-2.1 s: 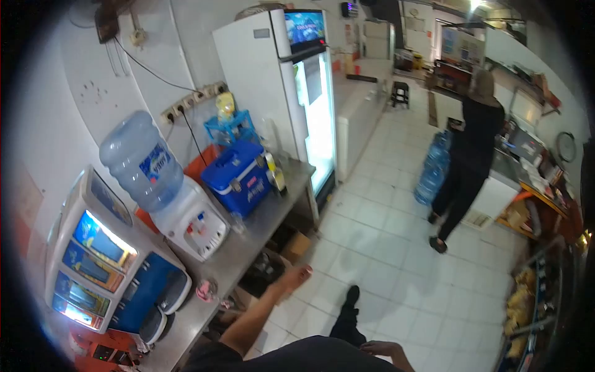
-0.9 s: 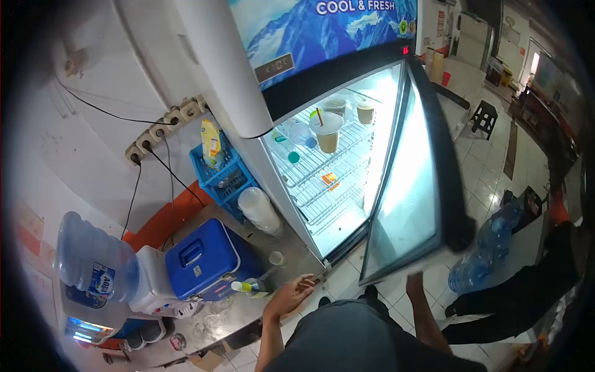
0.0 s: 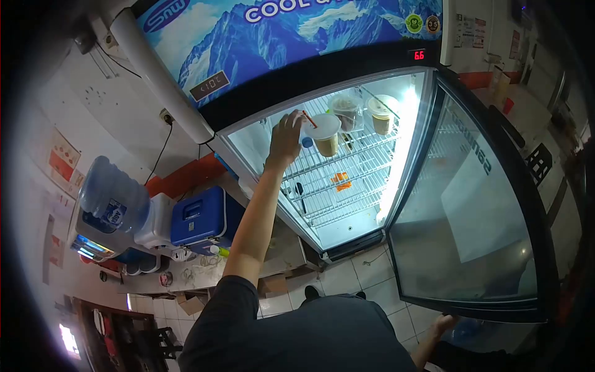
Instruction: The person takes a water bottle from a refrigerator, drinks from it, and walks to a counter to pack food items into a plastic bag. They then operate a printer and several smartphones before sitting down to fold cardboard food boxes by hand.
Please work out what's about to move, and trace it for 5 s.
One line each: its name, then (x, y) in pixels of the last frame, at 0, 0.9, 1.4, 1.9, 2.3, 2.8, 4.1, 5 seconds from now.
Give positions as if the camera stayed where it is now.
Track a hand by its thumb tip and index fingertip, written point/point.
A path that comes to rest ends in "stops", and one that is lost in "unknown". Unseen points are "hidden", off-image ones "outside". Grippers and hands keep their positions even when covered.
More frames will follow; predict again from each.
clear water bottle with orange label: (301, 133) (298, 137) (291, 162) (341, 245) (325, 273) (277, 309) (123, 362) hidden
blue bottle cap: (307, 142) (296, 159) (282, 180) (317, 243) (311, 259) (279, 302) hidden hidden
left hand: (297, 138)/(304, 115) (303, 161)/(305, 132) (299, 169)/(289, 159) (348, 244)/(342, 226) (348, 281)/(327, 251) (293, 311)/(278, 290) unknown
right hand: (460, 306)/(457, 300) (460, 305)/(458, 300) (461, 302)/(458, 298) (392, 317)/(413, 281) (328, 296)/(337, 252) (278, 309)/(281, 298) unknown

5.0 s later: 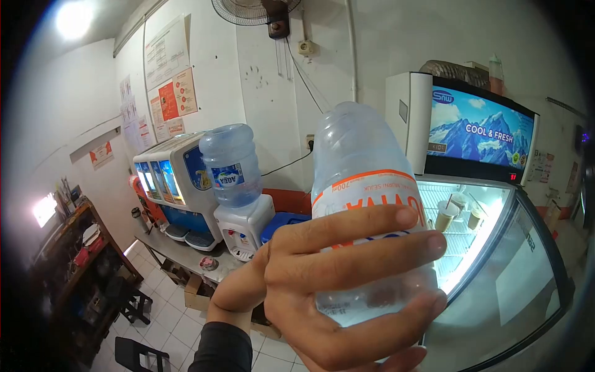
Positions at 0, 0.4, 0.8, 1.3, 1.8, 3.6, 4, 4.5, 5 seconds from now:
clear water bottle with orange label: (369, 219) (349, 210) (336, 206) (324, 203) (313, 201) hidden (295, 215) (311, 300) (320, 346)
blue bottle cap: hidden hidden hidden hidden hidden hidden hidden (391, 310) (336, 342)
left hand: (416, 274)/(459, 350) (395, 272)/(404, 367) (373, 274)/(365, 368) (354, 275)/(340, 351) (321, 262)/(320, 332) unknown
right hand: (387, 357)/(385, 352) (381, 358)/(378, 353) (378, 352)/(375, 346) (376, 349)/(374, 344) (372, 347)/(369, 340) unknown

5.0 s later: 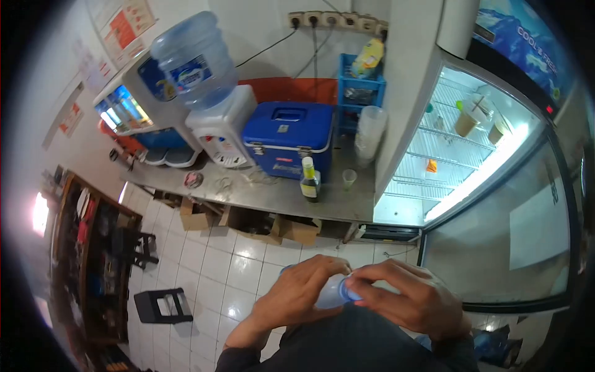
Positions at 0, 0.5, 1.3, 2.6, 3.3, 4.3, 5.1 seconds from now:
glass refrigerator door: (507, 232) (507, 232) (507, 232) (507, 232) (440, 292) hidden hidden
clear water bottle with orange label: (328, 291) (332, 286) (449, 107) (438, 97) hidden hidden hidden
blue bottle cap: (350, 289) (412, 211) (457, 125) (438, 110) hidden hidden hidden
left hand: (343, 304)/(346, 269) (340, 302)/(357, 268) (346, 292)/(347, 262) unknown
right hand: (365, 298)/(357, 272) (350, 281)/(362, 271) (464, 123)/(472, 117) unknown

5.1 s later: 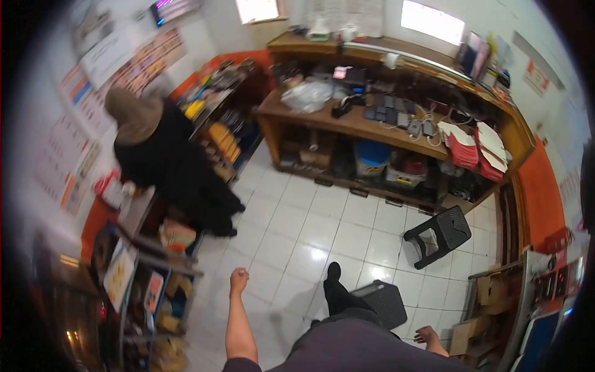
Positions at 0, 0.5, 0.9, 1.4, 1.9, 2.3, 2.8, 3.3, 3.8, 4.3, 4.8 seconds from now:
left hand: (247, 271)/(247, 268) (289, 242)/(288, 245) (284, 198)/(283, 203) (293, 140)/(292, 145) (307, 137)/(307, 141) (328, 129)/(329, 133) (338, 139)/(335, 144) (333, 133)/(327, 142) (306, 180)/(301, 184) (308, 145)/(307, 149) (290, 147)/(289, 150)
right hand: (415, 328)/(414, 329) (373, 196)/(374, 196) (359, 165)/(361, 165) (336, 145)/(339, 157) (357, 139)/(356, 145) (382, 144)/(381, 150) (387, 149)/(386, 155) (390, 145)/(395, 152) (386, 142)/(389, 151) (383, 166)/(385, 177) (362, 144)/(361, 154)

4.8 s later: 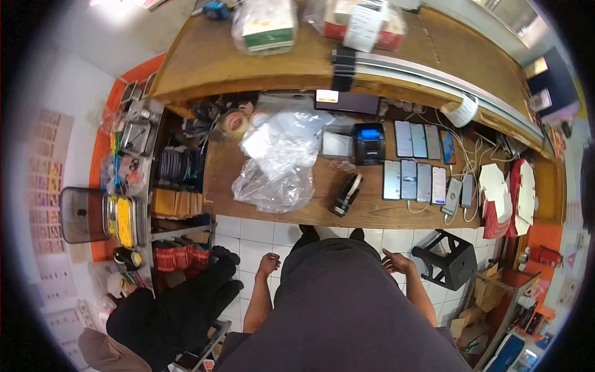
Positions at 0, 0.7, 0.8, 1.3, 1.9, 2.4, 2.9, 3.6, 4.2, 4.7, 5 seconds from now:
crumpled clear plastic bag: (272, 187) (272, 187) (272, 187) (285, 188) (284, 189) (289, 194) (287, 211) (277, 202) (285, 205) (289, 208) (290, 203)
left hand: (278, 254)/(278, 254) (239, 239)/(238, 234) (225, 213)/(222, 208) (260, 168)/(262, 168) (236, 203)/(240, 203) (245, 201)/(238, 171) (238, 215)/(246, 202) (242, 215)/(244, 188) (251, 219)/(253, 197) (256, 219)/(257, 204) (255, 221)/(257, 204)
right hand: (382, 250)/(380, 261) (347, 248)/(349, 249) (344, 247)/(347, 248) (358, 239)/(361, 240) (294, 193)/(290, 175) (308, 206)/(306, 197) (281, 210)/(274, 198) (241, 286)/(238, 285) (237, 294)/(233, 296) (239, 295)/(229, 297) (243, 267)/(236, 267)

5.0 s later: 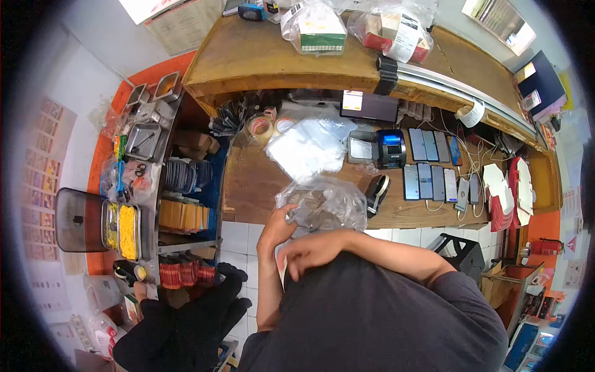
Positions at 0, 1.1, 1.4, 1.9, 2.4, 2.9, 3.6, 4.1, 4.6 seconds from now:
crumpled clear plastic bag: (324, 206) (317, 210) (312, 198) (294, 187) stops
left hand: (296, 221)/(296, 204) (303, 229)/(298, 200) (280, 195)/(270, 182) (253, 210)/(253, 200) (295, 304)/(292, 303) (306, 312)/(304, 311) (294, 282)/(289, 278) (297, 262)/(292, 257) (308, 275)/(304, 270)
right hand: (298, 266)/(289, 267) (357, 226)/(339, 213) (390, 191)/(384, 183) (373, 211)/(371, 204) (365, 147)/(360, 134) (363, 120)/(353, 106) (408, 180)/(406, 178) (410, 203)/(411, 195) (404, 200)/(409, 183)

